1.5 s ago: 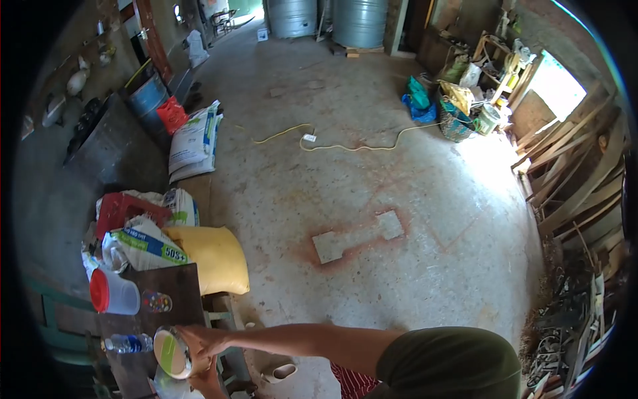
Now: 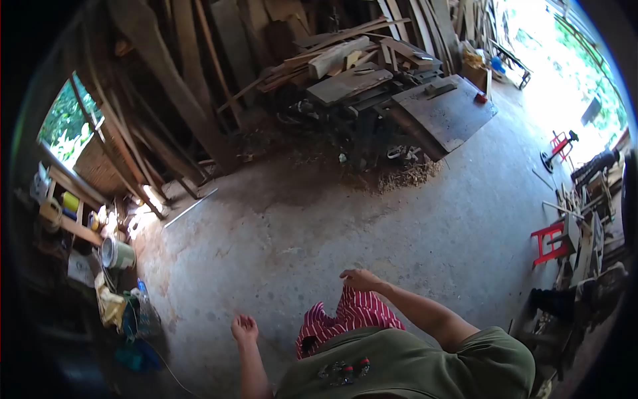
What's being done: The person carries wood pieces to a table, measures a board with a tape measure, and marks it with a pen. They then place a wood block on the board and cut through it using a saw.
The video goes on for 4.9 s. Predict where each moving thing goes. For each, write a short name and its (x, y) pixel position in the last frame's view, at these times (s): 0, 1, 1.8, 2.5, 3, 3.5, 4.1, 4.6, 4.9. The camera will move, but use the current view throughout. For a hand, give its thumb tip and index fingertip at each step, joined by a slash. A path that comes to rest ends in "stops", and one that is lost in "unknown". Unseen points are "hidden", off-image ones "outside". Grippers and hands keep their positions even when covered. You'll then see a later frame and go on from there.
small green box: hidden (420, 54) (420, 54) (420, 54) (424, 55) (425, 54) (482, 96) hidden hidden
left hand: (233, 315)/(236, 315) (276, 109)/(276, 112) (242, 108)/(244, 112) (242, 105)/(239, 112) (245, 102)/(240, 105) (253, 104)/(251, 106) (244, 115)/(243, 117) (257, 114)/(253, 116) (243, 102)/(241, 104)
right hand: (345, 283)/(342, 277) (364, 72)/(366, 71) (365, 75)/(368, 76) (410, 53)/(428, 56) (414, 58)/(427, 60) (423, 47)/(428, 57) (470, 91)/(487, 102) (468, 99)/(478, 97) (456, 82)/(462, 79)

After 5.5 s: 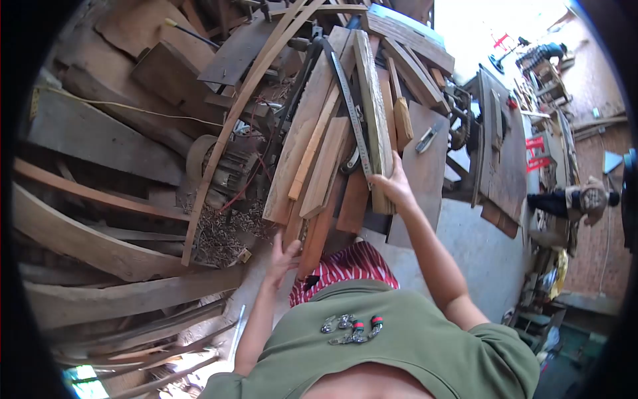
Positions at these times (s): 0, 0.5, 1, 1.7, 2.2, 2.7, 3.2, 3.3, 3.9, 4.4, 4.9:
pale rough-edged plank: (374, 115) (402, 142) (463, 159) (459, 150) (463, 115) (460, 113) (460, 118) stops
metal measuring square: (351, 112) (351, 112) (351, 112) (351, 112) (351, 112) (351, 112) (351, 112) (351, 112) (351, 112) (346, 102) (347, 97)
curved hand saw with black handle: (354, 157) (354, 157) (354, 157) (354, 157) (354, 157) (354, 157) (354, 157) (354, 157) (354, 157) (354, 157) (338, 99)
long dark brown slat: (293, 227) (287, 224) (286, 221) (285, 220) (283, 220) (284, 221) (282, 222) (281, 223) (283, 223) (281, 220) (259, 187)
left hand: (298, 242)/(283, 229) (296, 241)/(285, 229) (294, 236)/(282, 225) (293, 234)/(280, 226) (293, 234)/(277, 227) (293, 234)/(277, 227) (292, 234)/(278, 227) (292, 234)/(277, 227) (289, 235)/(272, 231) (280, 234)/(277, 232) (251, 216)/(246, 212)
right hand: (373, 175)/(391, 149) (421, 197)/(412, 179) (470, 213)/(468, 193) (464, 189)/(463, 177) (459, 161)/(472, 149) (451, 149)/(463, 131) (449, 149)/(457, 138) (443, 146)/(450, 136) (404, 160)/(408, 152) (358, 159)/(372, 132) (355, 147)/(367, 133)

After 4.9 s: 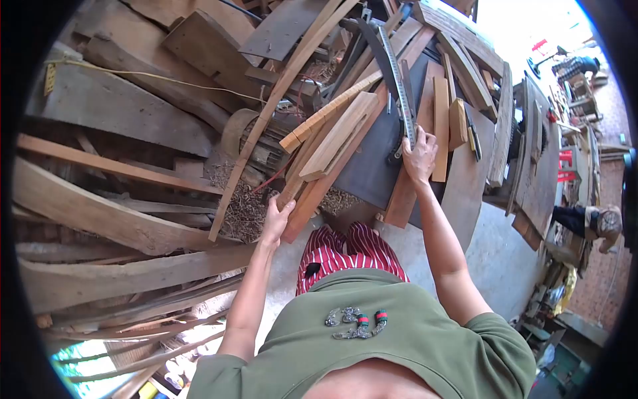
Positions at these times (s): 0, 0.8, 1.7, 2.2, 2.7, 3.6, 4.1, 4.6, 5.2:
metal measuring square: (399, 88) (398, 86) (407, 80) (411, 84) (417, 94) (408, 79) (368, 64) (422, 69) (405, 100)
curved hand saw with black handle: (395, 90) (391, 98) (392, 88) (386, 90) (391, 98) (389, 94) (394, 88) (414, 106) (398, 139)
long tan plank: (361, 68) (346, 84) (312, 61) (294, 35) (277, 68) (307, 42) stops
long reddish plank: (349, 145) (349, 145) (349, 145) (349, 145) (349, 145) (365, 120) (367, 121) (277, 69) (257, 86)
long dark brown slat: (302, 170) (331, 145) stops
left hand: (293, 201)/(286, 195) (292, 182)/(284, 162) (240, 125)/(247, 100) (253, 120)/(250, 95) (258, 110)/(248, 91) (331, 190)/(322, 159) (331, 196)/(321, 171) (245, 170)/(231, 149) (243, 119)/(234, 105)
right hand: (406, 141)/(419, 128) (405, 138)/(418, 125) (406, 138)/(420, 124) (408, 143)/(421, 125) (407, 141)/(420, 125) (412, 136)/(422, 122) (397, 123)/(408, 111) (407, 130)/(409, 122) (396, 131)/(414, 123)

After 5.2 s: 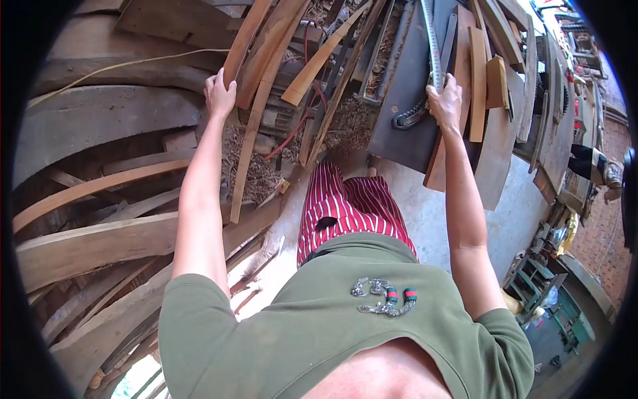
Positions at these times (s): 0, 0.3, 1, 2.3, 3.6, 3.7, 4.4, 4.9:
metal measuring square: (433, 45) (432, 45) (428, 44) (428, 44) (428, 44) (428, 44) (428, 44) (426, 27)
curved hand saw with black handle: (431, 92) (433, 88) (433, 88) (433, 88) (433, 88) (433, 88) (433, 88) (435, 72)
slotted wood block: hidden hidden hidden (310, 195) (263, 38) (251, 8) outside outside
long reddish plank: (244, 40) (239, 61) hidden hidden outside stops
pale blue pen: hidden hidden hidden (347, 175) (394, 147) (387, 121) (462, 104) (461, 103)
left hand: (234, 82)/(220, 67) (238, 99)/(228, 85) (313, 252)/(308, 246) (318, 202)/(319, 201) (255, 65)/(268, 59) (247, 28)/(247, 24) (322, 14)/outside (446, 93)/(430, 49)
right hand: (430, 85)/(448, 75) (423, 93)/(444, 77) (355, 216)/(347, 210) (353, 179)/(356, 177) (402, 160)/(392, 149) (398, 137)/(388, 126) (451, 117)/(460, 108) (449, 116)/(442, 106)

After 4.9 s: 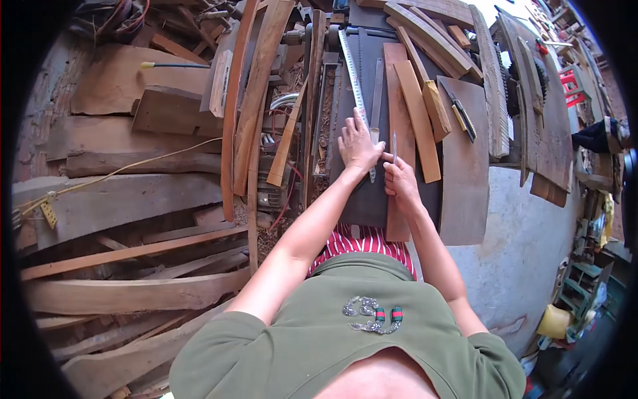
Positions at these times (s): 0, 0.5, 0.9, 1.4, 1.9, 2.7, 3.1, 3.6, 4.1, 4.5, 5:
metal measuring square: (354, 85) (331, 84) (331, 85) (332, 78) (339, 75) (340, 71) (337, 76) (502, 99) (541, 119) (554, 140) (549, 145)
curved hand saw with black handle: (375, 125) (361, 122) (350, 120) (334, 118) (350, 125) (360, 124) (358, 130) (499, 119) (529, 143) (544, 162) (552, 165)
pale blue pen: (395, 148) (412, 166) (411, 170) (407, 169) hidden hidden hidden (367, 137) stops
left hand: (382, 143)/(353, 109) (335, 139)/(319, 114) (334, 139)/(321, 122) (343, 133)/(332, 115) (362, 136)/(356, 117) (366, 150)/(377, 149) (356, 149)/(365, 139) (372, 185)/(373, 168) (359, 183)/(358, 170) (351, 185)/(350, 173) (377, 201)/(373, 185)
right hand: (386, 165)/(380, 157) (404, 180)/(400, 176) (405, 181)/(402, 177) (402, 178)/(403, 171) (365, 150)/(370, 131) (364, 189)/(369, 148) (360, 180)/(375, 133) (484, 146)/(502, 121) (509, 160)/(533, 150) (537, 159)/(546, 164) (436, 169)/(442, 160)

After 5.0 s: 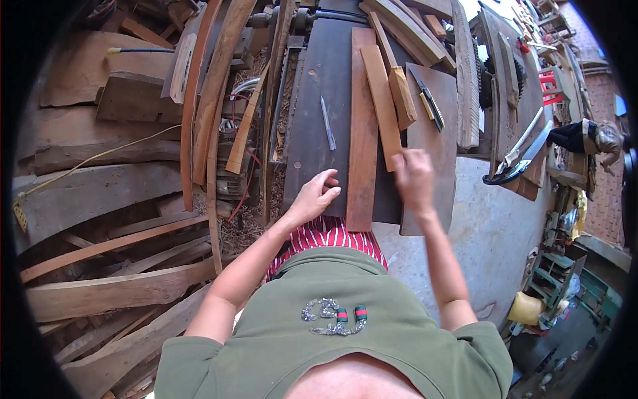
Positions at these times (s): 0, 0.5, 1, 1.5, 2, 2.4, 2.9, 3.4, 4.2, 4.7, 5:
flat reddish-brown board: (363, 130) (353, 130) (254, 102) (150, 104) (176, 58) (170, 52) (171, 78) stops
short light orange slat: (384, 107) (384, 107) (384, 107) (384, 107) (384, 107) (384, 107) (384, 107) (384, 107) (384, 107) (384, 107) (383, 80)
square yellow wood block: (403, 98) (403, 98) (403, 98) (403, 98) (403, 98) (392, 106) (376, 136) (340, 164) (336, 117) (355, 117) (394, 109)
wide gray-brown board: (432, 145) (432, 145) (432, 145) (432, 145) (432, 145) (432, 145) (432, 145) (434, 150) (427, 152) (467, 152) (474, 179)
left hand: (336, 189)/(333, 172) (317, 157)/(319, 146) (279, 128)/(285, 118) (166, 123)/(143, 118) (175, 83)/(162, 76) (171, 83)/(164, 72) (268, 161)/(275, 148) (333, 160)/(332, 156) (330, 107)/(320, 102) (350, 104)/(348, 104) (387, 99)/(384, 97)
right hand: (399, 157)/(407, 148) (349, 171)/(369, 141) (274, 163)/(283, 123) (339, 167)/(345, 146) (314, 201)/(317, 183) (361, 126)/(383, 105) (367, 154)/(376, 135) (415, 163)/(433, 155) (441, 165)/(446, 159) (479, 175)/(483, 170) (488, 213)/(492, 204)

